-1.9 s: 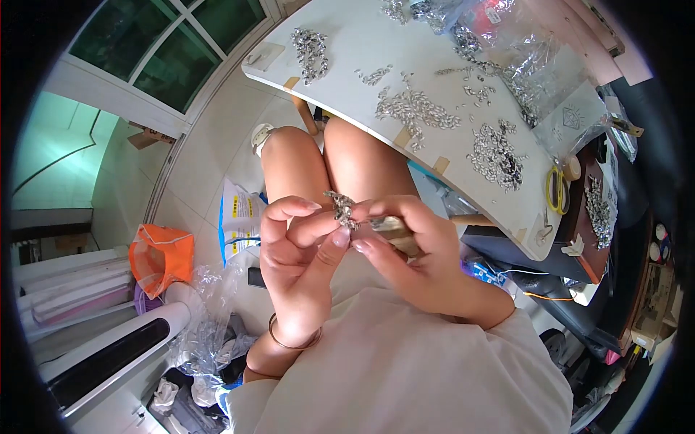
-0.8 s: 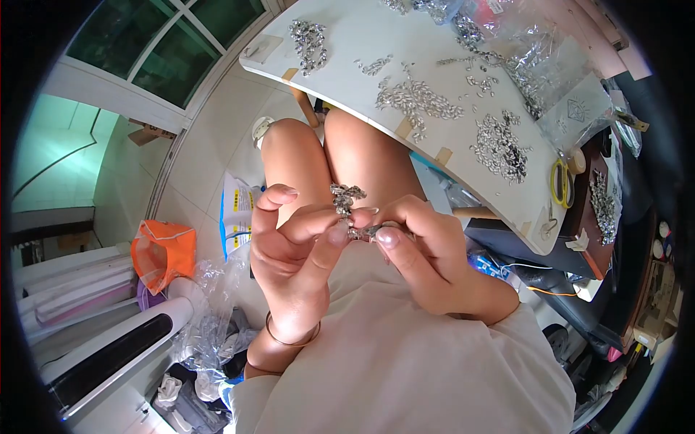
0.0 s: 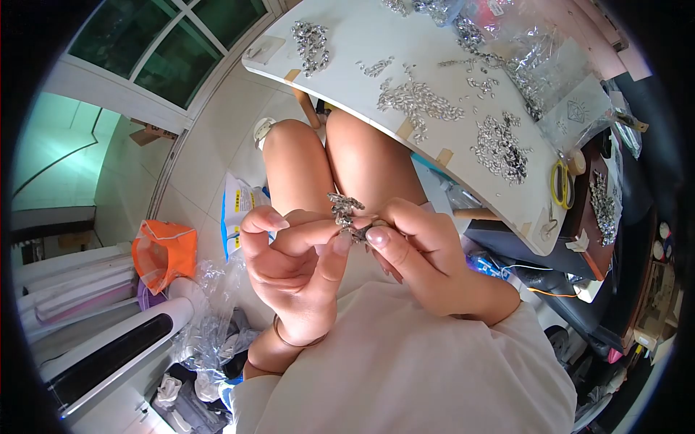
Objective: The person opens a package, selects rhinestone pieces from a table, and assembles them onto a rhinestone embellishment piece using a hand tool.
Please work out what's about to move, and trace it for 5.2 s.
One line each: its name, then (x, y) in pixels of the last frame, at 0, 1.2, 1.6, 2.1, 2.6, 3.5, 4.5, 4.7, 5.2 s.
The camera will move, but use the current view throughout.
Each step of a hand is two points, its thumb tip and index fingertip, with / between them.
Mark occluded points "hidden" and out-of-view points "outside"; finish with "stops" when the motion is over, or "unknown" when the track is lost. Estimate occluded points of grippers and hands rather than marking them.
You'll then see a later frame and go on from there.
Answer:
silver rhinestone embellishment: (345, 213) (344, 217) (338, 206) (344, 193) (350, 190) (399, 197) (398, 198) (392, 197) (355, 186)
flat metal hand tool with taped handle: (364, 235) (363, 233) (380, 219) (380, 212) (473, 123) hidden hidden hidden (395, 215)
left hand: (343, 237)/(279, 213) (336, 239)/(286, 231) (320, 216)/(295, 185) (340, 211)/(312, 180) (343, 201)/(321, 175) (392, 206)/(374, 183) (395, 212)/(375, 184) (391, 211)/(368, 181) (360, 210)/(323, 182)
right hand: (374, 235)/(351, 227) (372, 234)/(355, 228) (357, 230)/(351, 210) (358, 222)/(358, 217) (482, 131)/(465, 115) (513, 177)/(507, 157) (510, 170)/(504, 154) (512, 171)/(504, 150) (414, 227)/(390, 186)

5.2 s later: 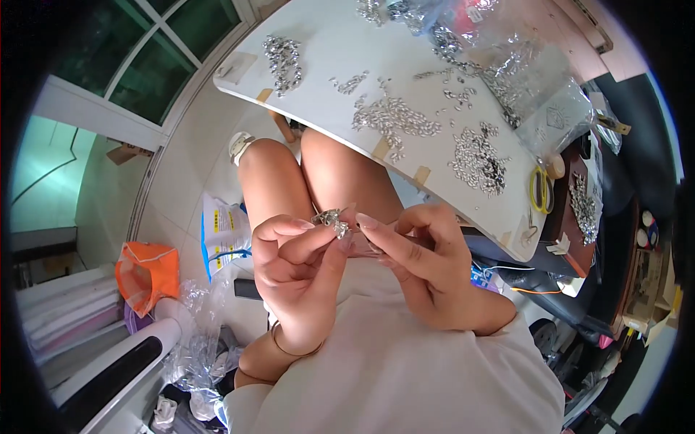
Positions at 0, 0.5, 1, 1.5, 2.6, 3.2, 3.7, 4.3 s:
silver rhinestone embellishment: (333, 222) (328, 228) (323, 231) (325, 234) (339, 250) stops
flat metal hand tool with taped handle: (375, 248) (395, 249) (392, 253) (390, 253) (359, 264) (363, 276) (364, 277) (363, 269)
left hand: (339, 244)/(300, 221) (338, 256)/(297, 237) (333, 260)/(297, 241) (336, 262)/(290, 241) (330, 266)/(286, 224) (333, 272)/(274, 240) (333, 277)/(271, 255) (330, 269)/(274, 233)
right hand: (393, 256)/(368, 224) (380, 261)/(354, 232) (376, 260)/(349, 232) (379, 258)/(344, 229) (367, 262)/(359, 277) (366, 261)/(335, 272) (366, 260)/(337, 269) (369, 253)/(348, 268)

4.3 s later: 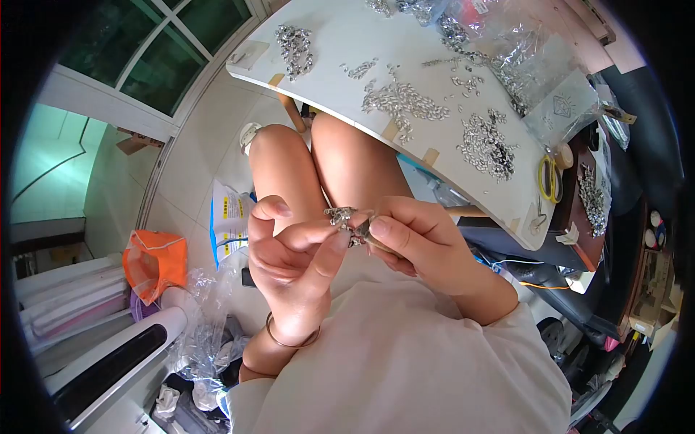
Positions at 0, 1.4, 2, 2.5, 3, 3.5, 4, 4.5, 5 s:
silver rhinestone embellishment: (343, 221) (349, 224) (343, 221) (344, 214) (347, 210) (332, 204) (325, 201) (323, 183) (322, 178)
flat metal hand tool with taped handle: (370, 238) (379, 234) (377, 240) (399, 225) (390, 228) (421, 114) (388, 90) hidden hidden
left hand: (337, 237)/(282, 199) (343, 248)/(290, 221) (347, 250)/(294, 241) (340, 238)/(293, 206) (338, 222)/(308, 196) (322, 210)/(298, 192) (317, 205)/(295, 188) (323, 198)/(295, 175) (325, 201)/(294, 172)
right hand: (377, 220)/(355, 237) (378, 240)/(369, 225) (378, 241)/(370, 222) (371, 234)/(363, 210) (361, 233)/(360, 226) (427, 117)/(408, 96) (396, 92)/(385, 85) (393, 105)/(376, 93) (390, 105)/(370, 97)

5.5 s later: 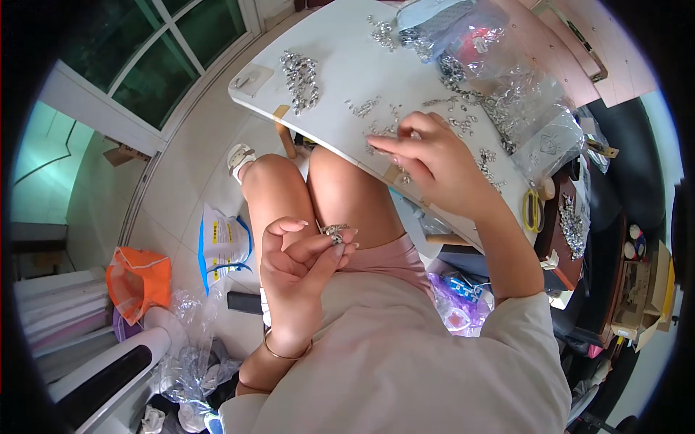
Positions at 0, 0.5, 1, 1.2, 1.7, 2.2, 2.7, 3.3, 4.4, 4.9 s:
silver rhinestone embellishment: (335, 233) (320, 243) (313, 255) (313, 258) stops
flat metal hand tool with taped handle: hidden (351, 264) (348, 278) (348, 280) (344, 278) (348, 277) (346, 280) (345, 280) (346, 281) (348, 285)
left hand: (333, 248)/(303, 223) (327, 265)/(282, 253) (328, 277)/(289, 276) (329, 273)/(288, 278) (330, 270)/(289, 272) (327, 278)/(281, 263) (326, 278)/(275, 263) (326, 273)/(279, 261) (316, 270)/(260, 255) (321, 269)/(260, 243)
right hand: (403, 157)/(379, 146) (375, 273)/(345, 242) (369, 285)/(342, 254) (370, 289)/(342, 256) (367, 285)/(334, 254) (369, 281)/(339, 255) (362, 284)/(338, 256) (361, 285)/(336, 256) stops

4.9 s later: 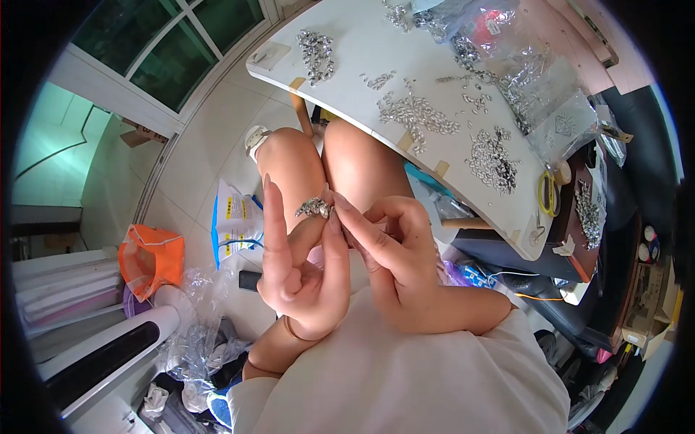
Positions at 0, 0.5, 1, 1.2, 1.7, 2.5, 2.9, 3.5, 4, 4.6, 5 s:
silver rhinestone embellishment: (315, 208) (324, 206) (333, 209) (336, 208) (343, 211) (340, 216) (339, 220) stops
flat metal hand tool with taped handle: (354, 239) (360, 228) (366, 233) (370, 235) (389, 230) (381, 236) (382, 246) (390, 248) (390, 241) (383, 238) (372, 240)
left hand: (328, 221)/(266, 187) (320, 217)/(282, 170) (324, 216)/(306, 172) (333, 214)/(311, 168) (337, 219)/(319, 167) (344, 238)/(292, 170) (344, 248)/(273, 187) (343, 252)/(278, 188) (348, 253)/(292, 187) (345, 249)/(291, 180) (349, 246)/(295, 183)
right hand: (367, 248)/(343, 205) (377, 236)/(345, 207) (395, 238)/(354, 214) (398, 239)/(357, 215) (400, 237)/(383, 215) (387, 245)/(380, 223) (387, 251)/(381, 229) (391, 254)/(381, 229) (384, 244)/(368, 226) (388, 249)/(366, 226) (374, 241)/(367, 226)

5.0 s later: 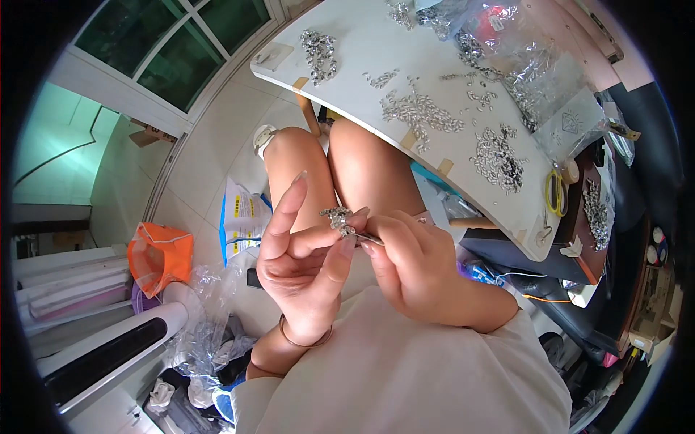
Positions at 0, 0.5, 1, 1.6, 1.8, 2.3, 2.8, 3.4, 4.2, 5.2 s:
silver rhinestone embellishment: (339, 220) (337, 223) (339, 221) (351, 234) (353, 236) (357, 235) (353, 233) stops
flat metal hand tool with taped handle: (369, 239) (366, 240) (385, 248) (387, 249) (387, 249) (386, 245) (385, 244) (384, 245) (385, 253) (379, 251)
left hand: (346, 244)/(292, 182) (345, 246)/(292, 188) (344, 237)/(301, 179) (346, 242)/(332, 182) (349, 240)/(332, 183) (344, 239)/(331, 185) (340, 240)/(324, 182) (339, 237)/(322, 182) stops
right hand: (371, 240)/(365, 224) (362, 245)/(364, 223) (375, 255)/(366, 218) (397, 258)/(361, 226) (394, 257)/(363, 227) (394, 254)/(365, 224) (395, 253)/(363, 223) (392, 249)/(360, 220) (397, 259)/(364, 233) (389, 260)/(360, 228)

